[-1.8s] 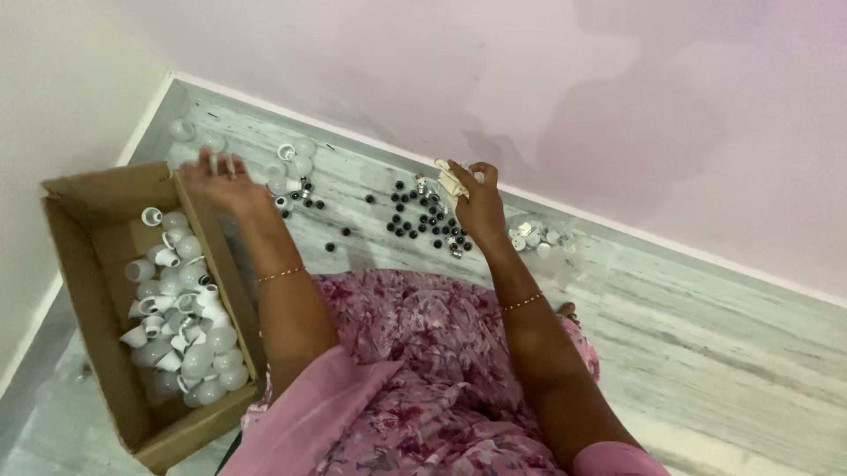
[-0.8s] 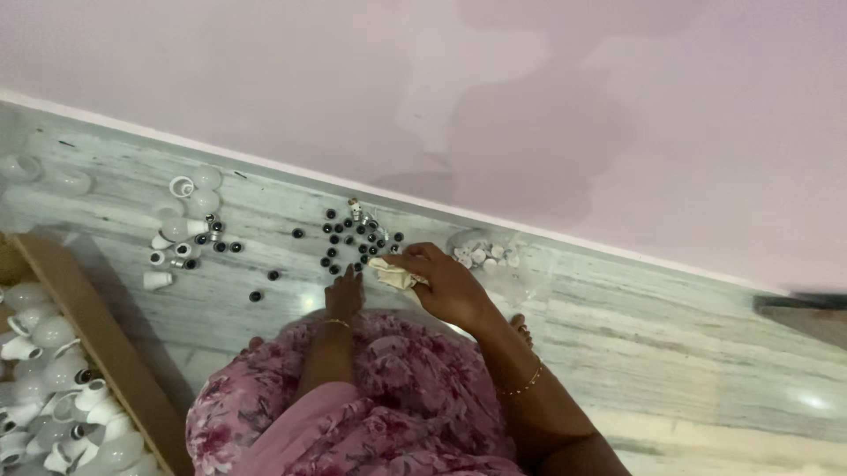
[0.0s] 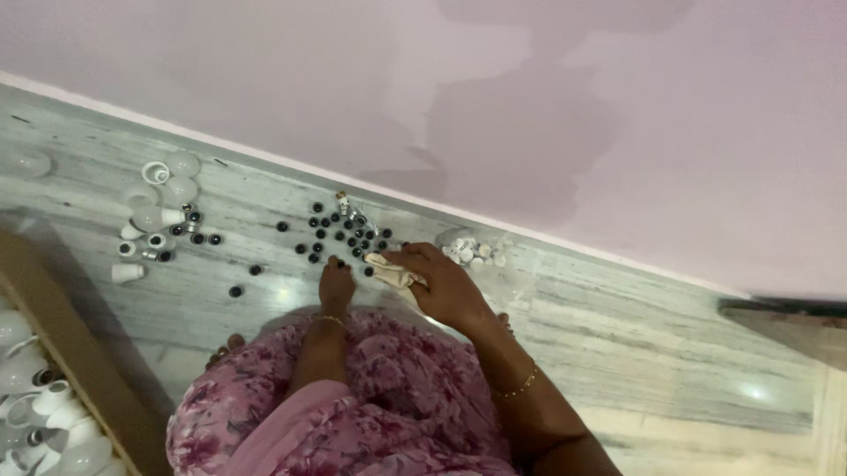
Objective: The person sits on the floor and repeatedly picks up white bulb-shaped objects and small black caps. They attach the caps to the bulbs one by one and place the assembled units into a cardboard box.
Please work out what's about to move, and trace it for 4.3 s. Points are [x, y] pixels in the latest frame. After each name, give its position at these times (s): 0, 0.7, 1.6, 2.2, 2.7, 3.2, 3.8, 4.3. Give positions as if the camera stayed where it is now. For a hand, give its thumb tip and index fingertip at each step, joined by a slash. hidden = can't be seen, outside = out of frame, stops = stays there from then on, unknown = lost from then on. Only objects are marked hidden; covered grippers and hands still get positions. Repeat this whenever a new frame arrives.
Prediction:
cream patterned cloth: [394, 274] [396, 234] [389, 217] [397, 228] [399, 240] [403, 223] [401, 250] [400, 242]
silver and black bulb cap: [340, 263] [375, 217] [375, 198] [377, 195] [396, 208] [385, 202] [392, 207] [398, 204]
left hand: [350, 271]/[350, 269] [379, 228]/[372, 205] [380, 210]/[372, 194] [384, 210]/[376, 194] [394, 220]/[389, 189] [387, 213]/[385, 196] [388, 215]/[390, 188] [388, 212]/[391, 193]
right hand: [416, 282]/[385, 252] [404, 221]/[400, 204] [403, 230]/[388, 195] [408, 226]/[393, 192] [406, 213]/[391, 204] [387, 225]/[400, 199] [403, 220]/[389, 212] [397, 213]/[386, 207]

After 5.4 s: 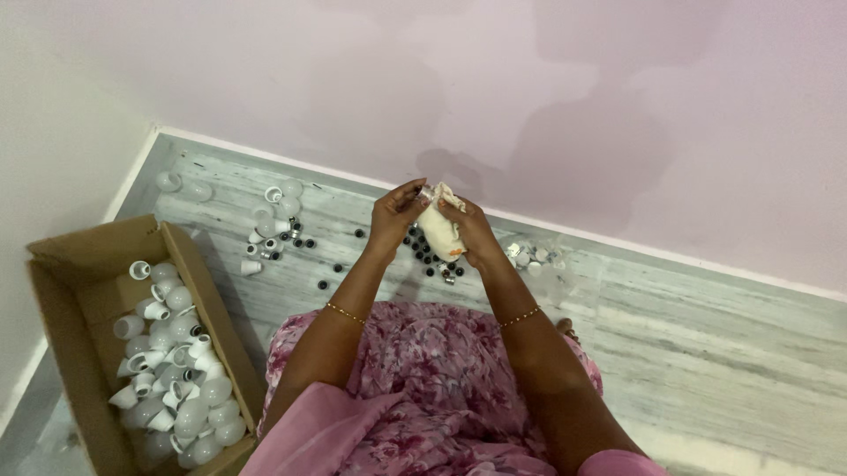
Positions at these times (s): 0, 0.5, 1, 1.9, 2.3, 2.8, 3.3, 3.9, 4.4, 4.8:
cream patterned cloth: [442, 225] [424, 230] [433, 230] [433, 230] [430, 219] [436, 237] [449, 217] [446, 215] [440, 227] [443, 231]
silver and black bulb cap: [426, 193] [411, 201] [415, 193] [420, 195] [416, 200] [418, 198] [206, 190] hidden hidden hidden
left hand: [426, 201]/[425, 181] [418, 198]/[414, 208] [410, 194]/[416, 178] [415, 201]/[421, 180] [413, 189]/[411, 207] [415, 198]/[424, 195] [198, 192]/[210, 186] [344, 174]/[341, 169] [397, 280]/[388, 258] [399, 272]/[398, 259]
right hand: [440, 202]/[435, 199] [419, 236]/[418, 219] [424, 223]/[420, 215] [425, 223]/[423, 213] [431, 232]/[426, 217] [433, 228]/[424, 218] [446, 211]/[440, 201] [444, 211]/[442, 196] [438, 233]/[441, 207] [441, 237]/[441, 212]

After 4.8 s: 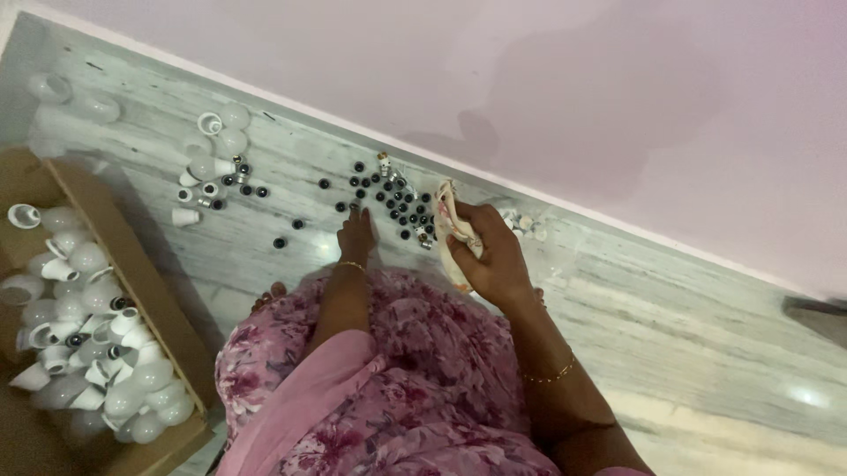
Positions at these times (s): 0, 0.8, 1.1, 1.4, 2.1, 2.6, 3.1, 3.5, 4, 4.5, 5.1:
cream patterned cloth: [454, 231] [458, 225] [462, 223] [471, 205] [430, 189] [442, 184] [443, 192] [439, 187] [436, 212] [445, 206] [440, 213]
silver and black bulb cap: hidden [367, 233] [368, 231] [376, 231] [412, 187] [424, 179] [436, 171] [421, 164] [439, 168] stops
left hand: [367, 227]/[365, 210] [377, 247]/[376, 239] [374, 243]/[374, 241] [390, 232]/[381, 227] [420, 188]/[425, 166] [428, 179]/[431, 167] [430, 177]/[433, 167] [419, 168]/[422, 160] [428, 173]/[434, 161] stops
right hand: [451, 240]/[453, 206] [455, 232]/[459, 199] [460, 228]/[463, 195] [472, 210]/[476, 179] [432, 218]/[435, 168] [436, 205]/[448, 155] [437, 190]/[442, 166] [438, 197]/[441, 164] [437, 183]/[431, 167] [439, 188]/[446, 159] [444, 180]/[429, 178]

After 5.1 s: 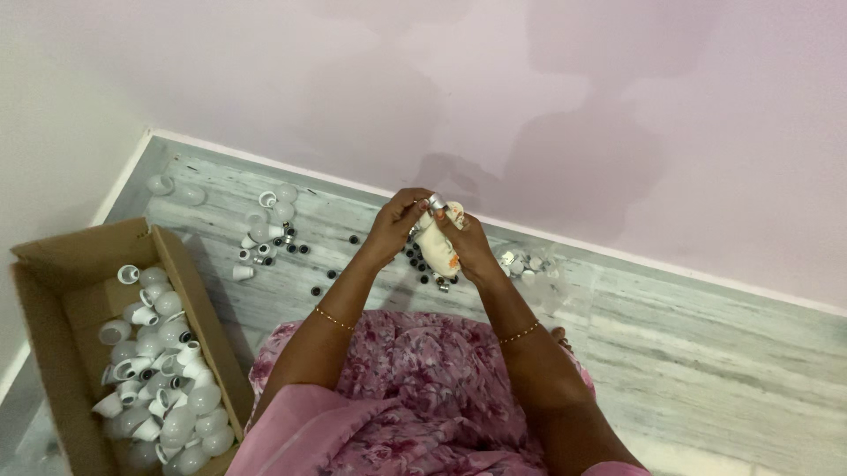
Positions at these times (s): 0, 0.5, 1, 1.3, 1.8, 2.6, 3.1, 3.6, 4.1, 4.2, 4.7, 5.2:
cream patterned cloth: [441, 242] [444, 230] [442, 233] [443, 231] [447, 228] [425, 245] [434, 245] [438, 239] [447, 224] [444, 227] [436, 245] [431, 247]
silver and black bulb cap: [435, 202] [418, 193] [418, 191] [429, 196] [416, 201] [420, 200] [421, 205] [422, 201] [408, 196] [417, 198] [423, 206] [418, 201]
left hand: [424, 204]/[433, 199] [409, 195]/[417, 194] [417, 200]/[417, 195] [426, 204]/[425, 199] [421, 207]/[412, 187] [421, 200]/[416, 209] [421, 210]/[424, 206] [417, 200]/[422, 191] [407, 203]/[411, 186] [413, 207]/[417, 188] [419, 207]/[424, 196] [424, 197]/[421, 201]
right hand: [440, 212]/[431, 217] [443, 211]/[437, 206] [440, 212]/[438, 205] [442, 210]/[441, 206] [446, 208]/[449, 198] [431, 221]/[412, 220] [434, 229]/[424, 222] [442, 227]/[429, 216] [446, 217]/[448, 201] [443, 217]/[444, 203] [431, 233]/[427, 217] [428, 236]/[424, 221]

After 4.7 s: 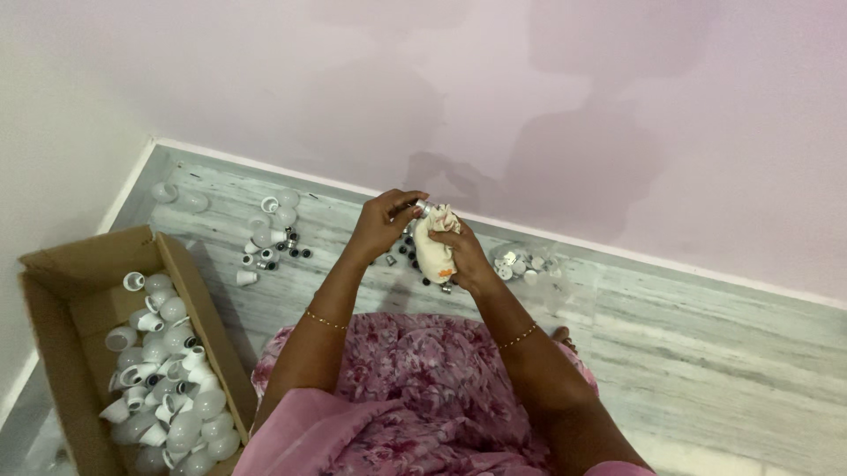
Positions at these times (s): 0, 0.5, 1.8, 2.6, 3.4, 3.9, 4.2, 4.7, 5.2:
cream patterned cloth: [435, 245] [431, 247] [428, 235] [440, 231] [447, 258] [448, 254] [446, 256] stops
left hand: [417, 207]/[422, 196] [422, 197]/[420, 201] [415, 199]/[406, 225] [164, 227]/[175, 212] [392, 275]/[386, 265] [400, 270]/[401, 254] [414, 280]/[413, 267] [425, 283]/[432, 266] [428, 286]/[429, 285]
right hand: [431, 233]/[426, 217] [428, 236]/[423, 222] [434, 244]/[418, 220] [439, 220]/[439, 201] [454, 255]/[441, 225] [451, 254]/[442, 227] [451, 257]/[439, 231] [442, 257]/[429, 228] [441, 259]/[430, 231]

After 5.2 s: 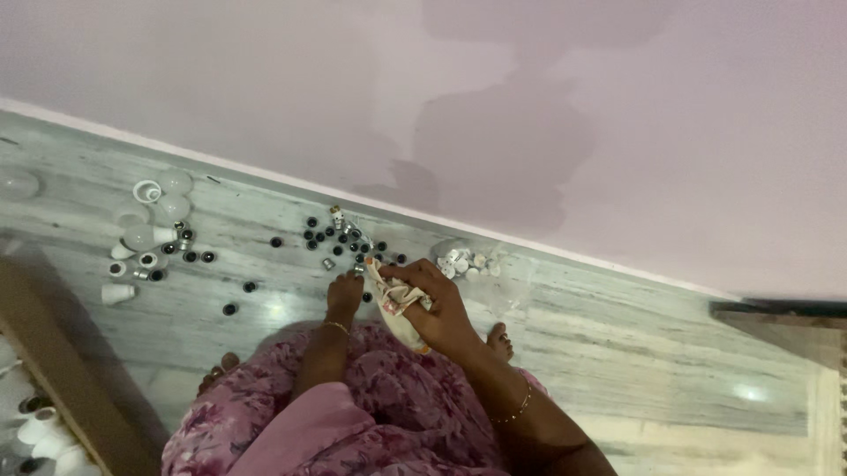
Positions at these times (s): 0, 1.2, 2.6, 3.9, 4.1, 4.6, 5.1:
cream patterned cloth: [400, 307] [381, 255] [390, 252] [393, 247] [381, 253] [370, 262] [379, 258]
silver and black bulb cap: [356, 272] [371, 227] [377, 222] [352, 230] [368, 233] [371, 237] [367, 231]
left hand: [360, 283]/[359, 280] [369, 233]/[370, 223] [370, 233]/[371, 216] [366, 240]/[352, 215] [376, 244]/[367, 223] [366, 233]/[364, 218] [367, 242]/[365, 216]
right hand: [400, 305]/[384, 271] [380, 241]/[378, 211] [387, 234]/[381, 219] [393, 224]/[387, 217] [381, 232]/[374, 225] [364, 244]/[359, 233] [376, 234]/[375, 222]

